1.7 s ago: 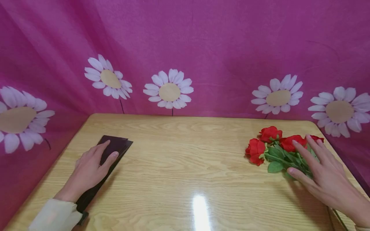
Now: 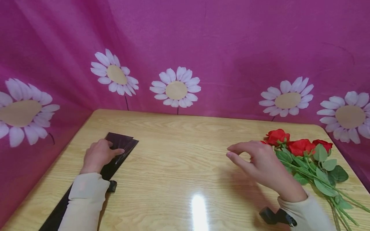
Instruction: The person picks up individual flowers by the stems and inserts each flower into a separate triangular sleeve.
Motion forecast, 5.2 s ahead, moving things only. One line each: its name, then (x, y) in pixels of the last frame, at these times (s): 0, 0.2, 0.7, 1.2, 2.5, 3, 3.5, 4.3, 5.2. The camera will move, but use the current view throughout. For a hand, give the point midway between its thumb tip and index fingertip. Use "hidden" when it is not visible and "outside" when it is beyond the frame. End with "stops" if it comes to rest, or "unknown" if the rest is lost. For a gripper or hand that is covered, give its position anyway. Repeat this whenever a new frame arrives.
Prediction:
black triangular flower sleeve: (108, 172) (107, 172) (111, 176) (88, 195) (144, 195) (146, 197) (151, 195) (153, 193) (161, 198)
left hand: (122, 147) (121, 146) (127, 141) (143, 140) (199, 175) (202, 180) (207, 166) (207, 155) (213, 164)
right hand: (228, 153) (221, 152) (219, 157) (212, 163) (209, 164) (208, 168) (212, 167) (214, 164) (219, 162)

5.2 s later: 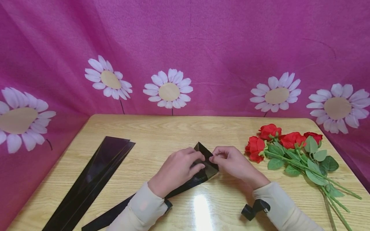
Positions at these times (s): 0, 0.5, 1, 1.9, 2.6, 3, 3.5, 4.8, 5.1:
black triangular flower sleeve: (151, 191) (145, 189) (145, 189) (144, 191) (143, 190) stops
left hand: (206, 161) (211, 168) (215, 167) (213, 168) (207, 166) stops
right hand: (213, 159) (208, 164) (206, 167) (208, 167) (219, 157) (237, 148) (259, 146) (262, 153) (262, 152)

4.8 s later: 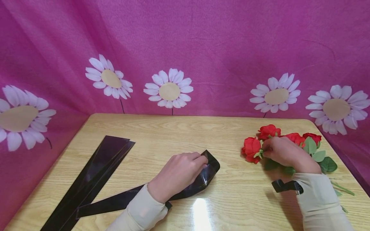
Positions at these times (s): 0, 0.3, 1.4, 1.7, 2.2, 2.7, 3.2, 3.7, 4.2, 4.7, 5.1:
red rose with green stem: (262, 152) (262, 152) (260, 137) (262, 130) (278, 118) (295, 116) (300, 113) (303, 117) (296, 117) (298, 118) (266, 129)
right hand: (262, 153) (261, 153) (259, 137) (263, 130) (284, 113) (297, 108) (306, 104) (314, 102) (301, 105) (301, 107) (274, 115)

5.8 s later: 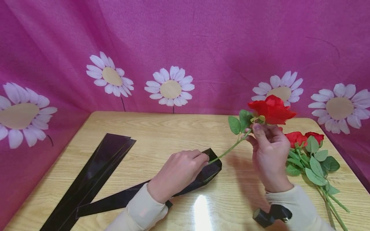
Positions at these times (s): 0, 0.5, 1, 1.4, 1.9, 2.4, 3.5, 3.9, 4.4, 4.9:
black triangular flower sleeve: (143, 186) (142, 186) (142, 186) (142, 186) (141, 188) (139, 189) (137, 191) (136, 191) (136, 193) (136, 195)
red rose with green stem: (248, 133) (241, 135) (234, 139) (231, 141) (228, 141) (223, 141) (216, 148) (215, 151) (216, 163) (216, 165)
right hand: (254, 122) (245, 126) (238, 130) (234, 132) (231, 134) (225, 137) (213, 143) (213, 145) (212, 156) (216, 160)

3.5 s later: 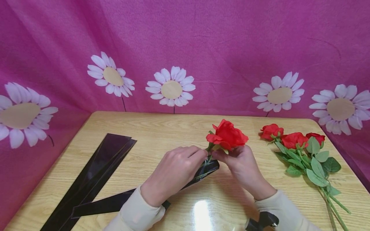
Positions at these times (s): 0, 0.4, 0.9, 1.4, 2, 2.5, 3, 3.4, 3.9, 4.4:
black triangular flower sleeve: (138, 191) (137, 192) (137, 193) (137, 195) (127, 199) (124, 200) (122, 202) (124, 200) (133, 197) (135, 195)
red rose with green stem: (217, 148) (216, 152) (217, 164) (217, 166) (213, 161) (212, 158) (209, 153) (210, 156) (213, 162) (212, 166)
left hand: (209, 157) (210, 159) (214, 163) (214, 164) (209, 158) (207, 155) (204, 152) (207, 155) (212, 159) (212, 159)
right hand: (214, 143) (214, 145) (213, 156) (217, 160) (224, 152) (227, 148) (233, 140) (231, 142) (224, 148) (219, 154)

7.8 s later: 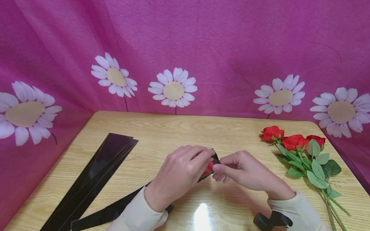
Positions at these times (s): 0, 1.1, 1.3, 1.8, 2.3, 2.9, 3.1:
black triangular flower sleeve: (142, 192) (185, 187) (192, 186) (196, 177) (187, 177) (191, 179) (191, 179)
red rose with green stem: (208, 170) (210, 154) (213, 155) (206, 145) (192, 143) (194, 147) (194, 147)
left hand: (213, 156) (203, 148) (205, 151) (200, 144) (188, 142) (188, 145) (188, 146)
right hand: (216, 170) (234, 139) (235, 136) (233, 132) (228, 139) (224, 147) (224, 148)

